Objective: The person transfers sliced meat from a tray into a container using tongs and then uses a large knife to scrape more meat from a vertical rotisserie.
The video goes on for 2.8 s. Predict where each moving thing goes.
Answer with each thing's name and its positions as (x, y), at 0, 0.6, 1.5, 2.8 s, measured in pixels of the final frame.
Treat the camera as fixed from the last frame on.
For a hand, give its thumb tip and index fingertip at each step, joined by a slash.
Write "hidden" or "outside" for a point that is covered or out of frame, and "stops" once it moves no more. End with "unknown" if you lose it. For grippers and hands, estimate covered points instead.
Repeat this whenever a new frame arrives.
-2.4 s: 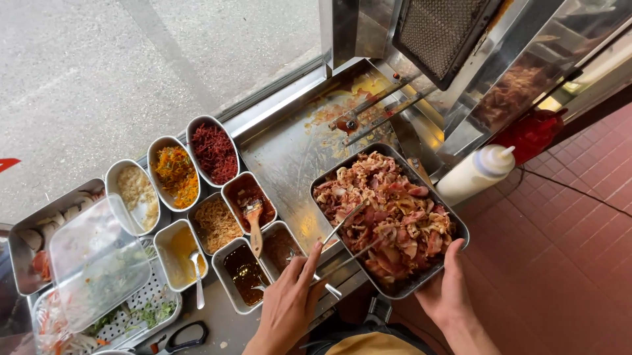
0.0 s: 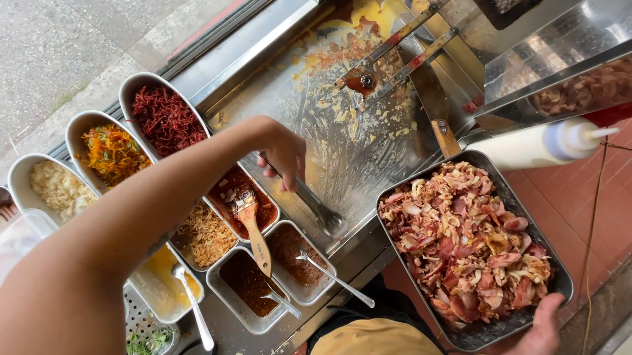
metal tray of sliced meat: hidden (463, 250) (466, 251) (411, 222)
metal tongs: (304, 194) (294, 194) (309, 199) (409, 281)
left hand: (287, 188)/(293, 187) (276, 183)/(284, 182) (293, 194)/(307, 197) (412, 309)/(390, 296)

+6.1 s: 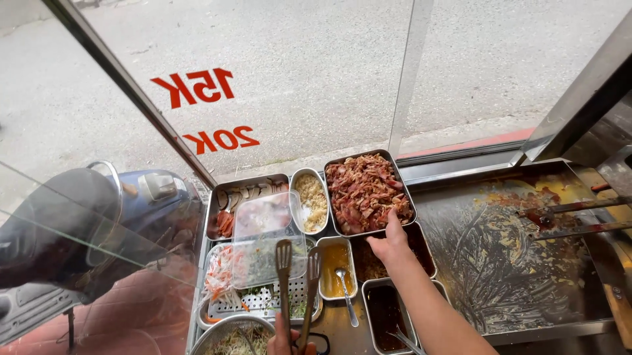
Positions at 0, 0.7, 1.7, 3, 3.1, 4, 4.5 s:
metal tongs: (297, 299) (359, 196) (365, 206) stops
large wooden-handled knife: (610, 279) (610, 279) (567, 296) (519, 243) (519, 243) (511, 231) (515, 239)
left hand: (306, 332)/(284, 319) (363, 224)/(345, 199) (597, 345)/(550, 311) (527, 274)/(534, 258) (529, 274)/(536, 259) (517, 263)/(530, 239) (523, 276)/(528, 252)
right hand: (394, 205)/(387, 215) (513, 267)/(502, 261) (565, 347)/(570, 332) (541, 243)/(549, 261) (541, 243)/(549, 260) (531, 231)/(537, 241) (538, 240)/(543, 253)

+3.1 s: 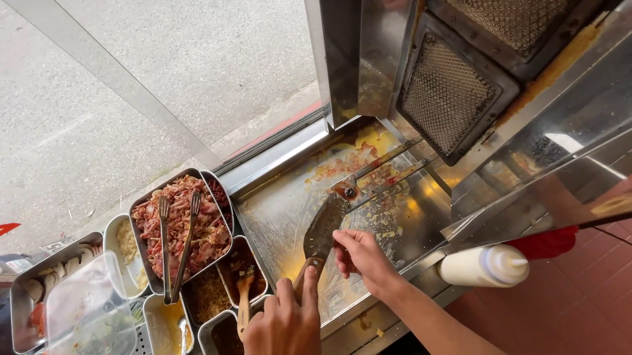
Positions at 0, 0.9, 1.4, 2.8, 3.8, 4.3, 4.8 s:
large wooden-handled knife: (321, 235) (320, 216) (316, 232) (318, 228) (321, 241) (325, 238) (318, 224)
left hand: (303, 289)/(309, 268) (299, 275)/(307, 243) (297, 295)/(299, 265) (294, 293)/(303, 259) (295, 304)/(306, 278) (298, 310)/(311, 277) (298, 295)/(302, 261)
right hand: (332, 233)/(338, 250) (330, 216)/(333, 227) (327, 232)/(329, 247) (328, 226)/(332, 240) (330, 237)/(336, 255) (335, 237)/(341, 255) (327, 225)/(329, 240)

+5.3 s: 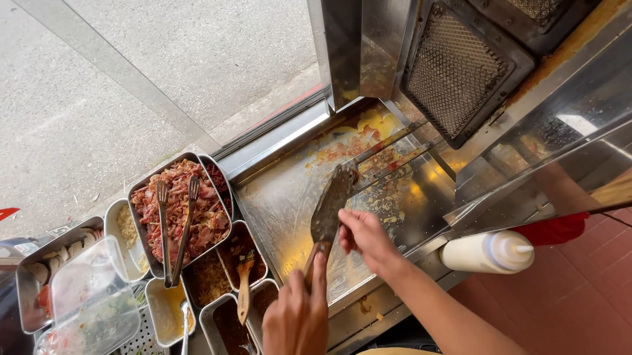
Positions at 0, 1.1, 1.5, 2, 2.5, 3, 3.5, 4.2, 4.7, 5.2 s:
large wooden-handled knife: (328, 215) (341, 174) (360, 159) (361, 157) (367, 155) (357, 159) (349, 174) (382, 175) (373, 171) (364, 191)
left hand: (311, 284)/(314, 249) (307, 217)/(320, 193) (321, 202)/(335, 189) (330, 194)/(338, 184) (344, 193)/(348, 184) (326, 211)/(338, 178) (317, 226)/(318, 209) (360, 223)/(352, 215) (346, 221)/(347, 207) (335, 263)/(343, 226)
right hand: (338, 212)/(342, 230) (351, 180)/(351, 191) (364, 167)/(364, 177) (370, 165)/(369, 176) (378, 160)/(380, 172) (368, 166)/(371, 179) (349, 184)/(344, 193) (379, 179)/(371, 183) (364, 178)/(357, 179) (359, 194)/(354, 196)

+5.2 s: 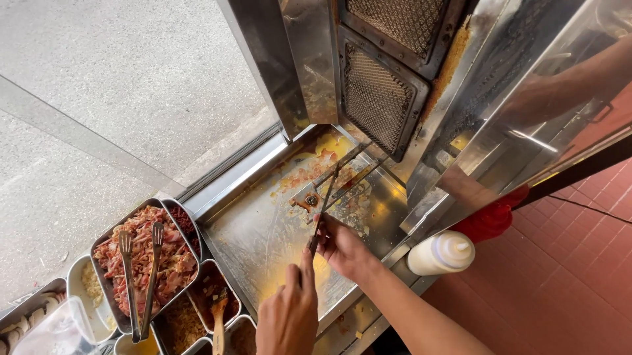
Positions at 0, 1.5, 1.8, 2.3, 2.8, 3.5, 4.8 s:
large wooden-handled knife: (322, 213) (289, 220) (300, 195) (305, 182) (296, 207) (309, 169) (320, 212)
left hand: (301, 288)/(305, 249) (272, 279)/(267, 243) (276, 239)/(281, 215) (292, 236)/(291, 211) (280, 267)/(278, 231) (302, 227)/(291, 197) (295, 245)/(302, 228)
right hand: (320, 217)/(315, 218) (300, 219)/(302, 234) (309, 198)/(311, 210) (315, 183)/(317, 195) (305, 211)/(308, 225) (317, 170)/(313, 179) (335, 207)/(342, 217)

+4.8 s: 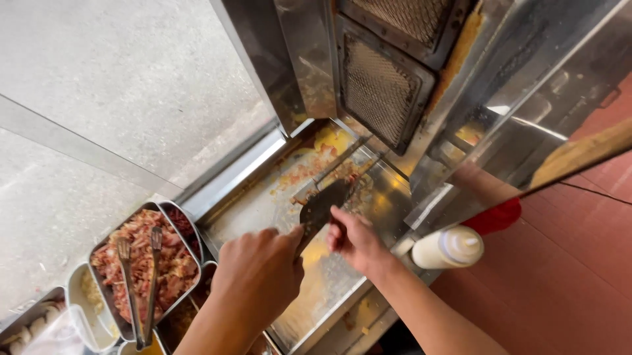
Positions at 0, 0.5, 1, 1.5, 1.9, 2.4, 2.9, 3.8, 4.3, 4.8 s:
large wooden-handled knife: (318, 211) (337, 189) (315, 211) (333, 191) (338, 184) (352, 190) (320, 203) (322, 244) (339, 240) (303, 255)
left hand: (293, 248)/(300, 229) (309, 231)/(313, 232) (296, 255)/(292, 250) (311, 240)/(311, 238) (309, 221)/(313, 234) (324, 224)/(328, 229) (305, 266)/(301, 226) (294, 316)/(304, 292) (319, 293)/(328, 260) (263, 333)/(277, 298)
right hand: (332, 204)/(340, 214) (347, 190)/(347, 196) (328, 201)/(334, 215) (344, 188)/(351, 202) (349, 185)/(349, 188) (361, 182)/(361, 185) (332, 198)/(341, 219) (322, 239)/(310, 246) (341, 217)/(330, 220) (312, 254)/(312, 278)

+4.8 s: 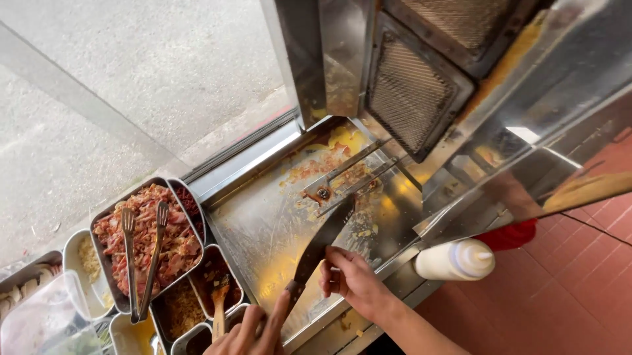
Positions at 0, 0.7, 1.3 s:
large wooden-handled knife: (318, 247) (315, 214) (322, 217)
left hand: (272, 318)/(291, 284) (280, 288)/(289, 249) (288, 283)/(301, 249)
right hand: (325, 247)/(323, 271) (319, 215)/(313, 227) (314, 226)/(304, 224)

